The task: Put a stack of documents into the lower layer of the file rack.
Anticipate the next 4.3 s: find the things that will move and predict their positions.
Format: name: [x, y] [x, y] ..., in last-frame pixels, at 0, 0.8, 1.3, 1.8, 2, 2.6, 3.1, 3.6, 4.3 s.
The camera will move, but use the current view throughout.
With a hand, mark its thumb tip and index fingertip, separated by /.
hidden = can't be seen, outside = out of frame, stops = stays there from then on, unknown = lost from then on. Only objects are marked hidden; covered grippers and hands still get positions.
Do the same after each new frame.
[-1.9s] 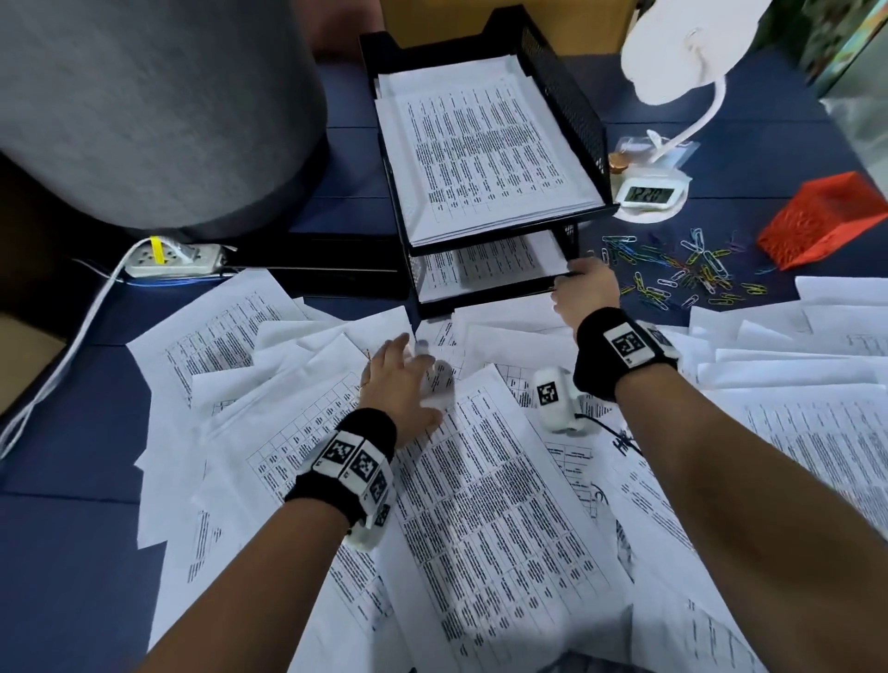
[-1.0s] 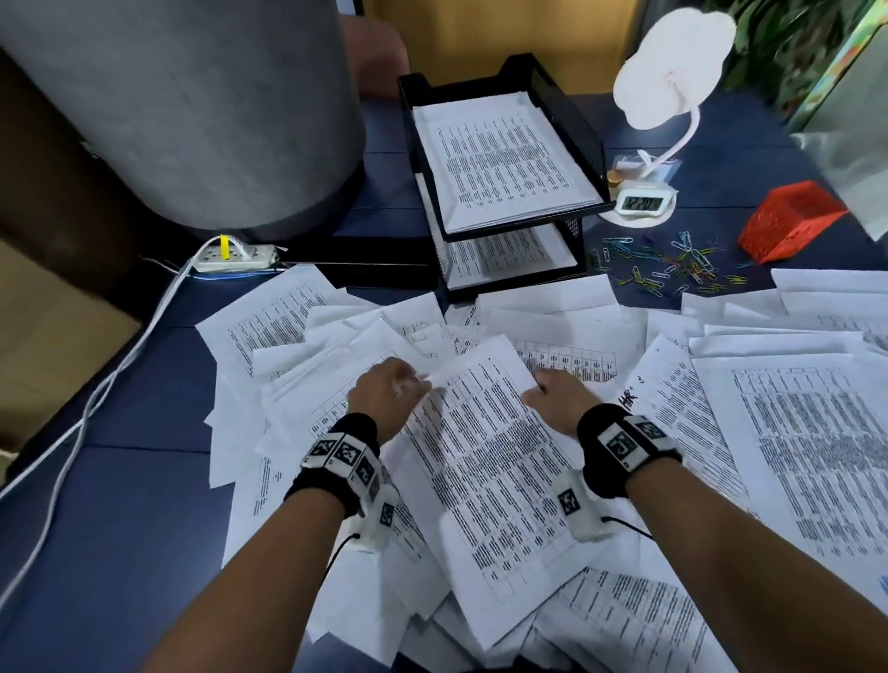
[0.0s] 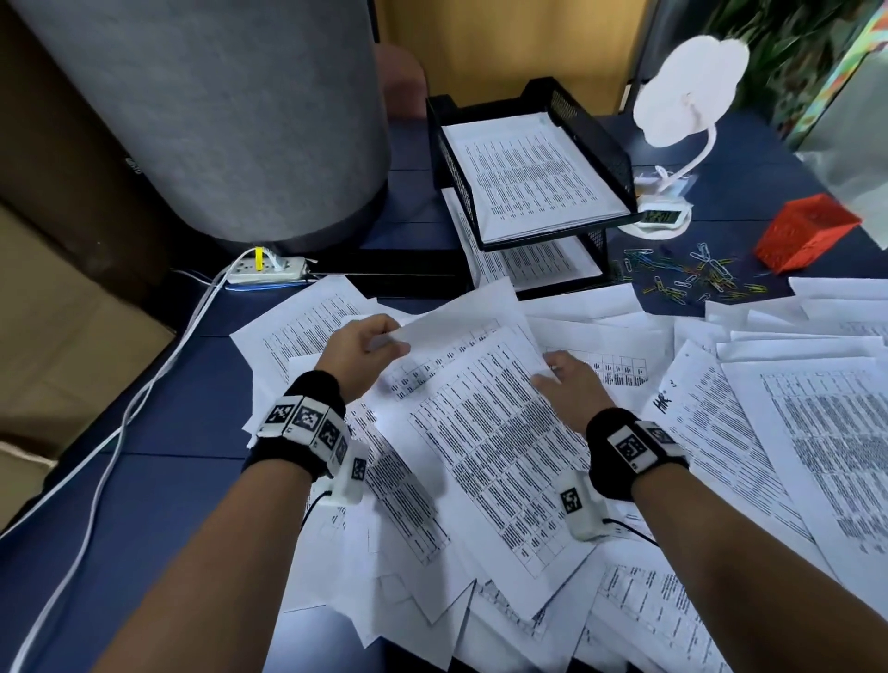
stack of printed documents: [486, 451] [489, 265] [483, 270] [460, 306] [461, 345] [499, 320] [511, 282] [540, 270] [538, 267]
left hand: [409, 343]/[400, 344] [410, 284]/[398, 280] [423, 285]/[411, 279] [408, 319]/[404, 318] [406, 355]/[395, 354] [444, 394]/[446, 390] [457, 342]/[455, 335] [482, 363]/[453, 337] [474, 378]/[455, 333]
right hand: [532, 376]/[537, 366] [563, 289]/[574, 269] [560, 295]/[568, 262] [550, 327]/[539, 322] [542, 357]/[537, 359] [571, 341]/[553, 332] [562, 324]/[569, 321] [589, 294]/[593, 288] [579, 277]/[587, 269]

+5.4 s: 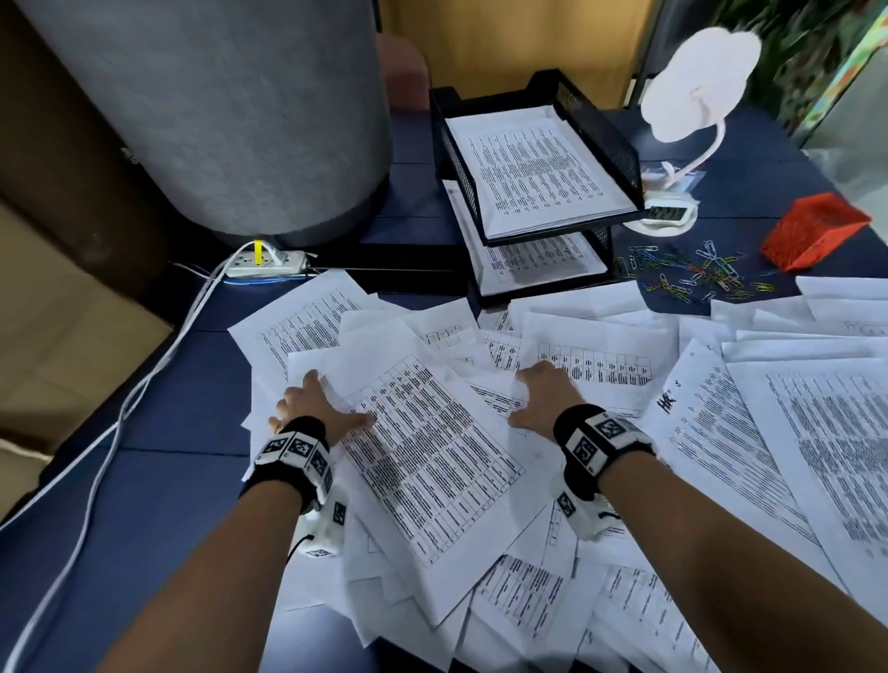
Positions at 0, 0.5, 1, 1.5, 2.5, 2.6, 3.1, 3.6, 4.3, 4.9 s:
stack of printed documents: [433, 458] [461, 511] [455, 488] [458, 437] [507, 485] [507, 486] [486, 455] [476, 290] [483, 267] [482, 259]
left hand: [375, 417]/[312, 375] [384, 440]/[350, 412] [358, 410]/[344, 411] [373, 353]/[364, 338] [355, 404]/[348, 401] [367, 406]/[356, 410] [376, 346]/[375, 344] [404, 317]/[399, 311] [404, 267]/[397, 249] [419, 299]/[398, 281]
right hand: [511, 417]/[520, 373] [499, 425]/[514, 377] [497, 422]/[517, 376] [507, 379]/[521, 351] [557, 399]/[548, 391] [557, 398]/[547, 391] [524, 371]/[536, 351] [547, 291]/[540, 271] [549, 272]/[564, 237] [551, 310]/[550, 296]

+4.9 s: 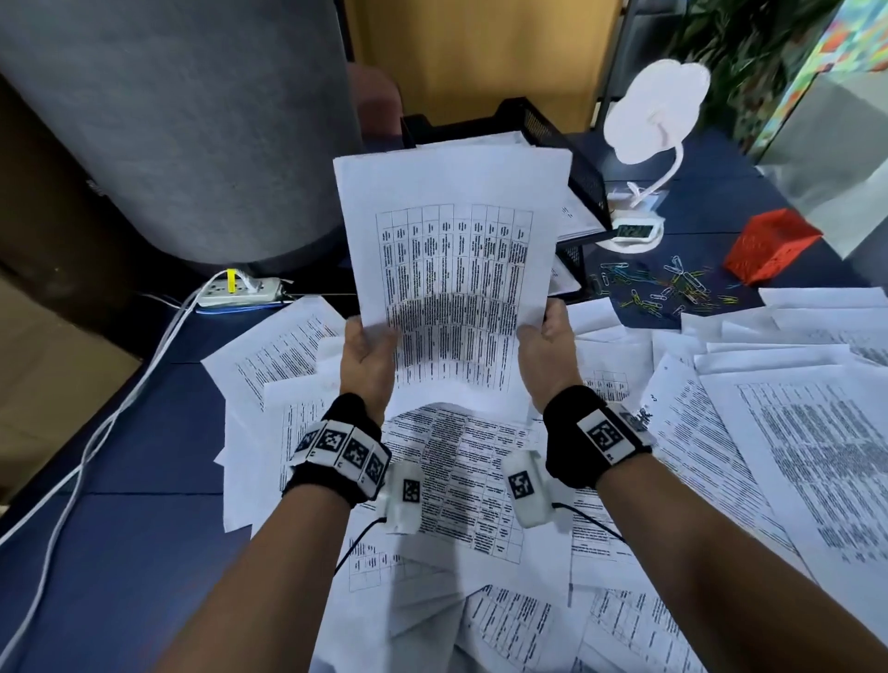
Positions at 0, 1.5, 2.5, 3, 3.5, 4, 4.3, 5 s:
stack of printed documents: [455, 284] [430, 298] [518, 274] [518, 271] [515, 277] stops
stack of printed documents: [458, 483] [458, 483] [458, 483] [458, 483] [458, 483] [457, 479] [446, 438] [465, 397]
left hand: [394, 326]/[373, 308] [381, 336]/[383, 332] [449, 397]/[419, 353] [448, 397]/[419, 353] [412, 417]/[358, 375] [382, 413]/[360, 383] [378, 371]/[374, 357] [389, 409]/[380, 409]
right hand: [525, 333]/[524, 318] [520, 381]/[518, 375] [579, 296]/[582, 298] [570, 294]/[570, 294] [501, 386]/[501, 378] [487, 424]/[495, 382] [499, 394]/[511, 371] [551, 390]/[547, 376]

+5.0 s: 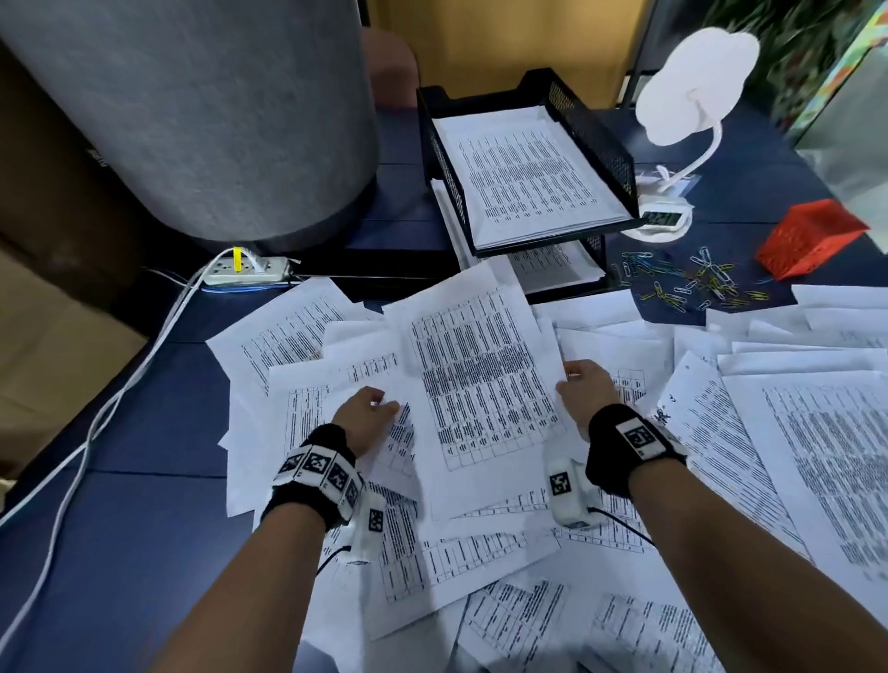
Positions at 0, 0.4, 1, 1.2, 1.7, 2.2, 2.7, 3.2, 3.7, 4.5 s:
stack of printed documents: [475, 389] [462, 382] [425, 408] [405, 379] [430, 238] [458, 265] [473, 251] [479, 197] [556, 124] [532, 153]
left hand: [396, 399]/[387, 397] [404, 395]/[398, 397] [374, 408]/[348, 390] [368, 397]/[338, 393] [359, 292]/[354, 281] [385, 297]/[380, 280] [410, 298]/[415, 294] [419, 252]/[418, 260] [439, 333]/[420, 311] [429, 417]/[406, 356]
right hand: [564, 385]/[561, 370] [536, 384]/[548, 367] [501, 398]/[484, 355] [492, 383]/[482, 344] [520, 282]/[534, 250] [530, 307]/[531, 283] [537, 344]/[535, 331] [543, 330]/[545, 334] [588, 249]/[603, 253] [594, 221]/[603, 207]

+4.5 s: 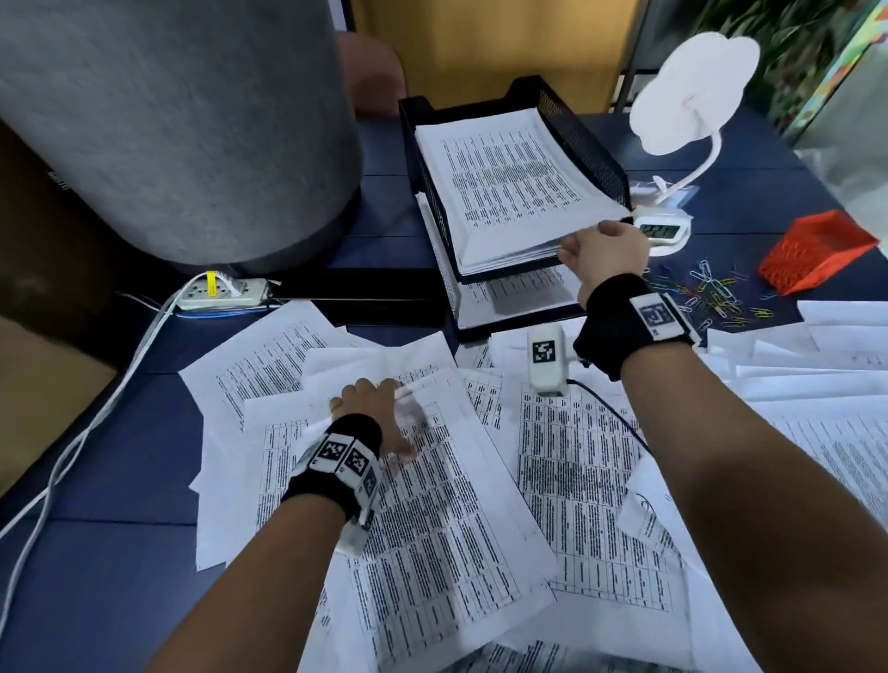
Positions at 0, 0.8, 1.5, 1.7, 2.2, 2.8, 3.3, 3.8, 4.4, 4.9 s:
stack of printed documents: [433, 530] [439, 468] [421, 482] [421, 483] [404, 404] [397, 310] [402, 303] [417, 293] [392, 368] [444, 342]
left hand: [415, 451]/[391, 384] [366, 409]/[332, 375] [370, 428]/[331, 388] [372, 428]/[330, 386] [342, 379]/[321, 401] [336, 350]/[326, 353] [345, 333]/[324, 310] [362, 321]/[362, 308] [340, 374]/[329, 371] [402, 416]/[398, 410]
right hand: [588, 241]/[596, 226] [509, 416]/[505, 395] [481, 426]/[483, 426] [473, 419]/[481, 416] [461, 369]/[486, 344] [490, 347]/[494, 312] [494, 340]/[497, 311] [496, 339]/[494, 318] [502, 396]/[486, 389] [535, 387]/[516, 378]

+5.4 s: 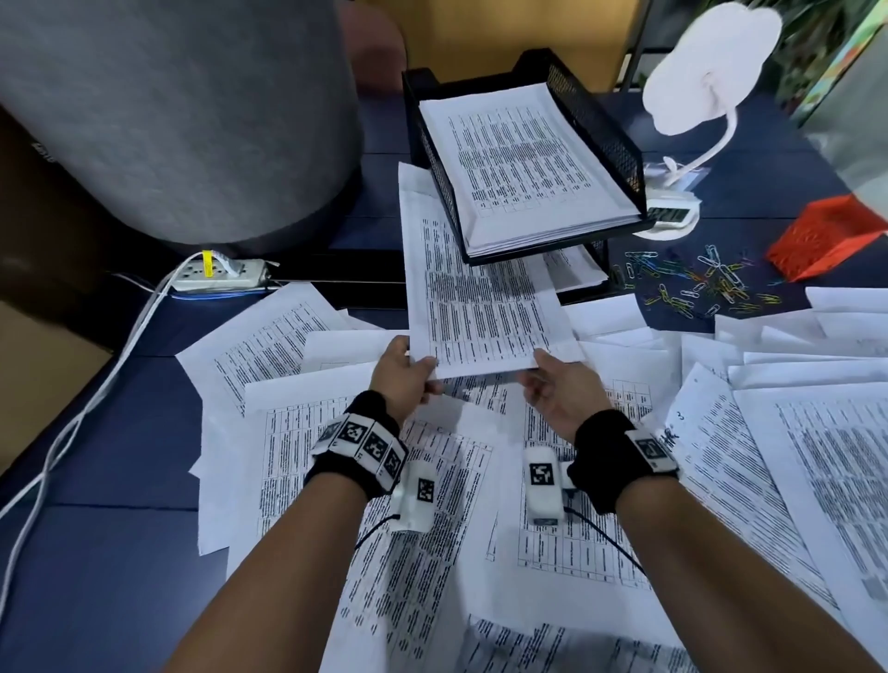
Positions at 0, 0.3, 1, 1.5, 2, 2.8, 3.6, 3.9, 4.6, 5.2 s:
stack of printed documents: [483, 298] [513, 297] [529, 279] stops
stack of printed documents: [413, 548] [413, 548] [413, 548] [413, 548] [413, 548] [409, 543] [411, 406] [477, 370] [604, 461] [595, 458]
left hand: [428, 358]/[419, 348] [439, 354]/[424, 341] [444, 423]/[420, 352] [441, 419]/[418, 353] [406, 436]/[361, 381] [410, 429]/[382, 368] [362, 292]/[360, 288] [404, 282]/[382, 255] [546, 427]/[505, 401] [538, 433]/[511, 428]
right hand: [533, 355]/[531, 360] [552, 345]/[555, 348] [569, 270]/[565, 264] [556, 302]/[560, 302] [511, 404]/[514, 379] [487, 444]/[483, 394] [487, 347]/[511, 321] [548, 333]/[539, 320] [755, 450]/[759, 426] [783, 423]/[784, 423]

